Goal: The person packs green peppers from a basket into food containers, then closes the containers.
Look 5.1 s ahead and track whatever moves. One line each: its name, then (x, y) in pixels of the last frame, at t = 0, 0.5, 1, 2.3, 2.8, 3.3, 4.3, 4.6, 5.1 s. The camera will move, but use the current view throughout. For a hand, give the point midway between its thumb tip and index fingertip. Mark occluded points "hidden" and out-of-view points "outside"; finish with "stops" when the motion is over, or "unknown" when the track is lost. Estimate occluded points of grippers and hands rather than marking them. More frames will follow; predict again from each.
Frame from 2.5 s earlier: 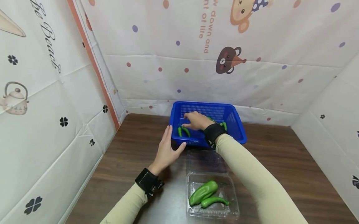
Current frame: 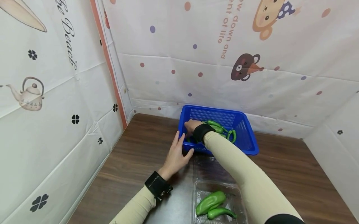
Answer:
pair of slim green peppers: (190, 138) (190, 135) (190, 133) (205, 126) (212, 130) (217, 138) (227, 163) (229, 171) (231, 184)
right hand: (187, 134) (190, 134) (193, 134) (202, 129) (209, 130) (214, 139) (223, 165) (225, 173) (226, 186)

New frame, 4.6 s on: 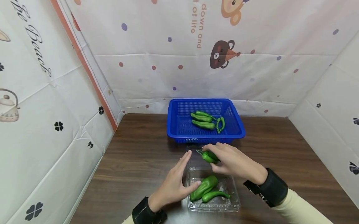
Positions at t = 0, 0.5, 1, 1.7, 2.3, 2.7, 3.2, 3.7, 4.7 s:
pair of slim green peppers: (210, 157) (212, 169) (213, 178) (213, 184) (212, 188) (210, 192) (209, 195) (210, 197) (212, 197)
left hand: (198, 168) (199, 177) (199, 182) unknown
right hand: (209, 159) (210, 171) (211, 181) (210, 186) (210, 190) (207, 192) (208, 195) (208, 197) (208, 189)

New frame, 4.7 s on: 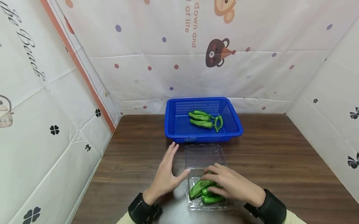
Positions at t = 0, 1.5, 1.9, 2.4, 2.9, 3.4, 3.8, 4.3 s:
left hand: (185, 159) (176, 126) (176, 128) (175, 128) stops
right hand: (206, 188) (204, 137) (202, 126) (199, 117) stops

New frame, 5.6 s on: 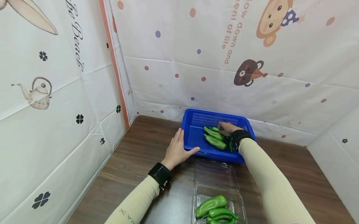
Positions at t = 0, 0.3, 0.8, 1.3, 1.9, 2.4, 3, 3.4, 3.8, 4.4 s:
green pepper with thin stem: (217, 129) (217, 129) (217, 133) (217, 133) (218, 132) (219, 131) (220, 130) (221, 128) (221, 126) (225, 133)
right hand: (221, 131) (221, 131) (220, 135) (220, 135) (221, 134) (222, 134) (223, 133) (224, 131) (224, 129) (228, 137)

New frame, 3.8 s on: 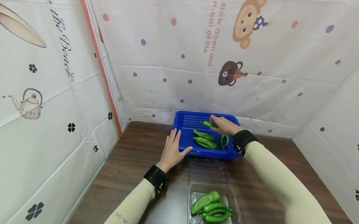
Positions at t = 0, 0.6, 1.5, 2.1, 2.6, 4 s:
green pepper with thin stem: (210, 125) (213, 131) (215, 149) (216, 161) (217, 174) (215, 207)
left hand: (187, 140) (197, 145) (204, 162) (205, 170) (206, 179) (201, 201)
right hand: (212, 128) (215, 135) (217, 154) (218, 166) (219, 179) (214, 210)

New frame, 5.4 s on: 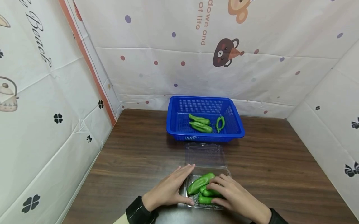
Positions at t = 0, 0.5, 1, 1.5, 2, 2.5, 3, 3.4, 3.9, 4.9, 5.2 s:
right hand: (209, 199) (209, 199) (210, 191) (210, 153) (214, 115) (213, 111) (216, 115) (217, 118) (217, 122) stops

